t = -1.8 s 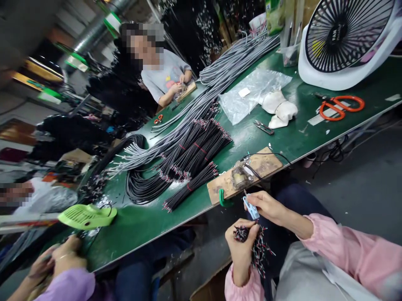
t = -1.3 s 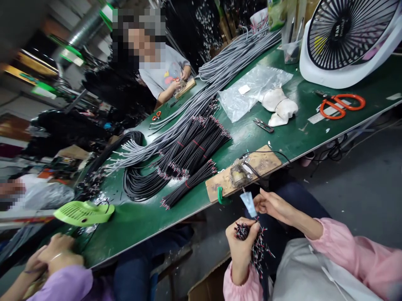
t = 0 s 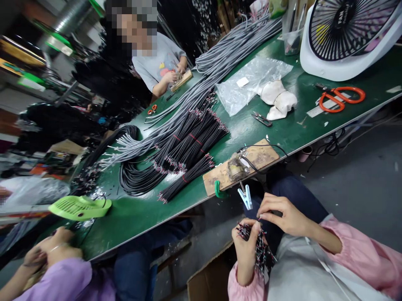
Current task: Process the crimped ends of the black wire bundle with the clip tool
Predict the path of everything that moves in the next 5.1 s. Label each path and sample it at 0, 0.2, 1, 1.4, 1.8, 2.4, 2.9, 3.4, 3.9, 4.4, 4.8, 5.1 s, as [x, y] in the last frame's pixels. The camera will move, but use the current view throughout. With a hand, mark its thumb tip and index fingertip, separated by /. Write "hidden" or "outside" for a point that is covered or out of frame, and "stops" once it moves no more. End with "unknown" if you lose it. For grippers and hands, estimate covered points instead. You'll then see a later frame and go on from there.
black wire bundle with red and white ends: [255, 241] [256, 240] [247, 234] [248, 233] [256, 238] [256, 242] [255, 241] [255, 242] [247, 243] [248, 234] [253, 239] [261, 240]
left hand: [257, 223]/[258, 228] [259, 223]/[259, 229] [251, 215]/[250, 218] [252, 214]/[252, 218] [259, 220]/[257, 225] [261, 225]/[257, 228] [258, 223]/[254, 231] [259, 223]/[255, 230] [250, 222]/[249, 224] [250, 215]/[251, 218] [255, 219]/[256, 226] [265, 220]/[262, 223]
right hand: [260, 216]/[258, 221] [260, 215]/[260, 220] [243, 188]/[241, 200] [251, 184]/[243, 200] [255, 218]/[257, 218] [259, 216]/[258, 220] [258, 215]/[256, 219] [257, 217]/[256, 217] [242, 192]/[243, 201] [249, 184]/[243, 200] [259, 207]/[260, 209] [254, 214]/[256, 218]

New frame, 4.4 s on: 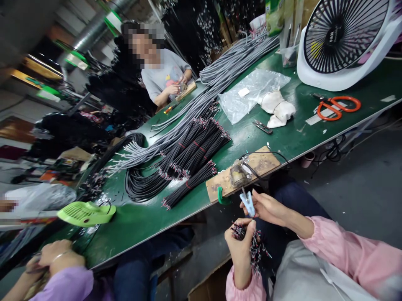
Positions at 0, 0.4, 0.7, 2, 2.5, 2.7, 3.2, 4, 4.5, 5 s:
black wire bundle with red and white ends: [251, 242] [256, 247] [264, 247] [261, 250] [262, 249] [260, 248] [257, 251] [255, 251] [258, 251] [251, 246]
left hand: [253, 222]/[254, 225] [258, 226]/[259, 233] [268, 228]/[265, 230] [261, 231]/[261, 237] [264, 230]/[263, 239] [260, 230]/[260, 237] [258, 231]/[259, 236] [257, 229]/[257, 236] [258, 229]/[261, 236] [255, 226]/[256, 228]
right hand: [251, 191]/[245, 207] [261, 214]/[262, 216] [256, 221]/[258, 225] [264, 222]/[263, 228] [262, 222]/[266, 229] [260, 221]/[263, 227] [258, 223]/[257, 227] [260, 226]/[256, 221] [259, 224]/[259, 229] [244, 194]/[245, 207]

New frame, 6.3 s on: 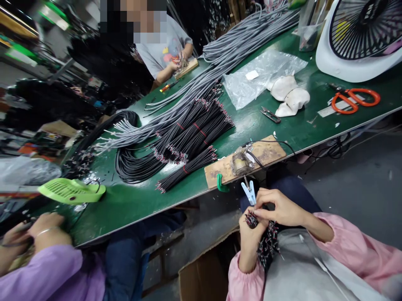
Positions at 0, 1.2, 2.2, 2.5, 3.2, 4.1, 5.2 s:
black wire bundle with red and white ends: [262, 234] [260, 235] [250, 235] [251, 230] [256, 237] [257, 239] [248, 234]
left hand: [269, 216]/[263, 217] [262, 219]/[259, 223] [253, 214]/[254, 219] [254, 211]/[256, 214] [260, 217]/[262, 224] [258, 221]/[256, 224] [251, 212]/[251, 215]
right hand: [254, 211]/[256, 215] [264, 212]/[266, 217] [250, 185]/[241, 193] [249, 186]/[244, 195] [260, 205]/[258, 210] [260, 215]/[261, 220] [248, 182]/[242, 194]

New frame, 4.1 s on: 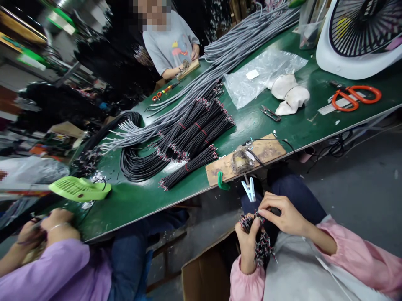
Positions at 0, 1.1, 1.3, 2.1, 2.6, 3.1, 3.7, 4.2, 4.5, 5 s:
black wire bundle with red and white ends: [258, 236] [249, 231] [249, 225] [261, 233] [257, 236] [254, 236] [249, 230] [251, 230] [255, 233] [255, 234]
left hand: [258, 218]/[256, 221] [252, 209]/[251, 212] [252, 204]/[253, 210] [266, 215]/[259, 216] [257, 215]/[259, 221] [253, 215]/[257, 220] [252, 210]/[252, 210] [255, 208]/[256, 213] [260, 211]/[261, 220] [258, 217]/[253, 221]
right hand: [260, 212]/[261, 218] [249, 180]/[242, 192] [249, 181]/[245, 194] [257, 215]/[252, 214] [259, 206]/[261, 210] [259, 213]/[256, 211] [247, 180]/[245, 192] [258, 180]/[252, 192] [256, 208]/[256, 210] [261, 208]/[263, 212]

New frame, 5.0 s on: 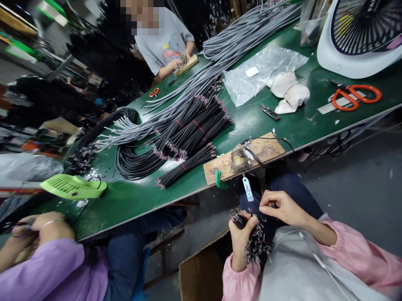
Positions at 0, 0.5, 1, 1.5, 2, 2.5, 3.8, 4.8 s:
black wire bundle with red and white ends: [252, 233] [251, 236] [252, 235] [244, 228] [247, 226] [255, 233] [253, 233] [272, 214]
left hand: [255, 216]/[251, 220] [253, 218]/[253, 222] [260, 219]/[260, 221] [250, 208]/[251, 209] [254, 206]/[255, 209] [262, 212]/[263, 217] [256, 213]/[251, 218] [271, 213]/[270, 205]
right hand: [258, 207]/[261, 211] [259, 208]/[254, 210] [259, 210]/[258, 216] [245, 179]/[241, 191] [256, 180]/[248, 193] [253, 212]/[252, 212] [262, 215]/[259, 217] unknown

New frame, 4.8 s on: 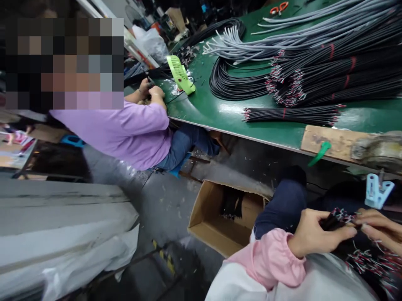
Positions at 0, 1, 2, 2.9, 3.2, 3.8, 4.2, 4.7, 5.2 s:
black wire bundle with red and white ends: [355, 236] [327, 230] [328, 225] [321, 234] [323, 235] [324, 237] [322, 234] [318, 231] [319, 230]
light blue clip tool: [378, 191] [362, 193] [348, 190] stops
left hand: [365, 237]/[353, 225] [346, 222]/[342, 225] [346, 213]/[342, 218] [335, 227]/[315, 217] [337, 227]/[318, 219] [341, 229]/[323, 223] [329, 222]/[315, 215] [333, 221]/[319, 218] unknown

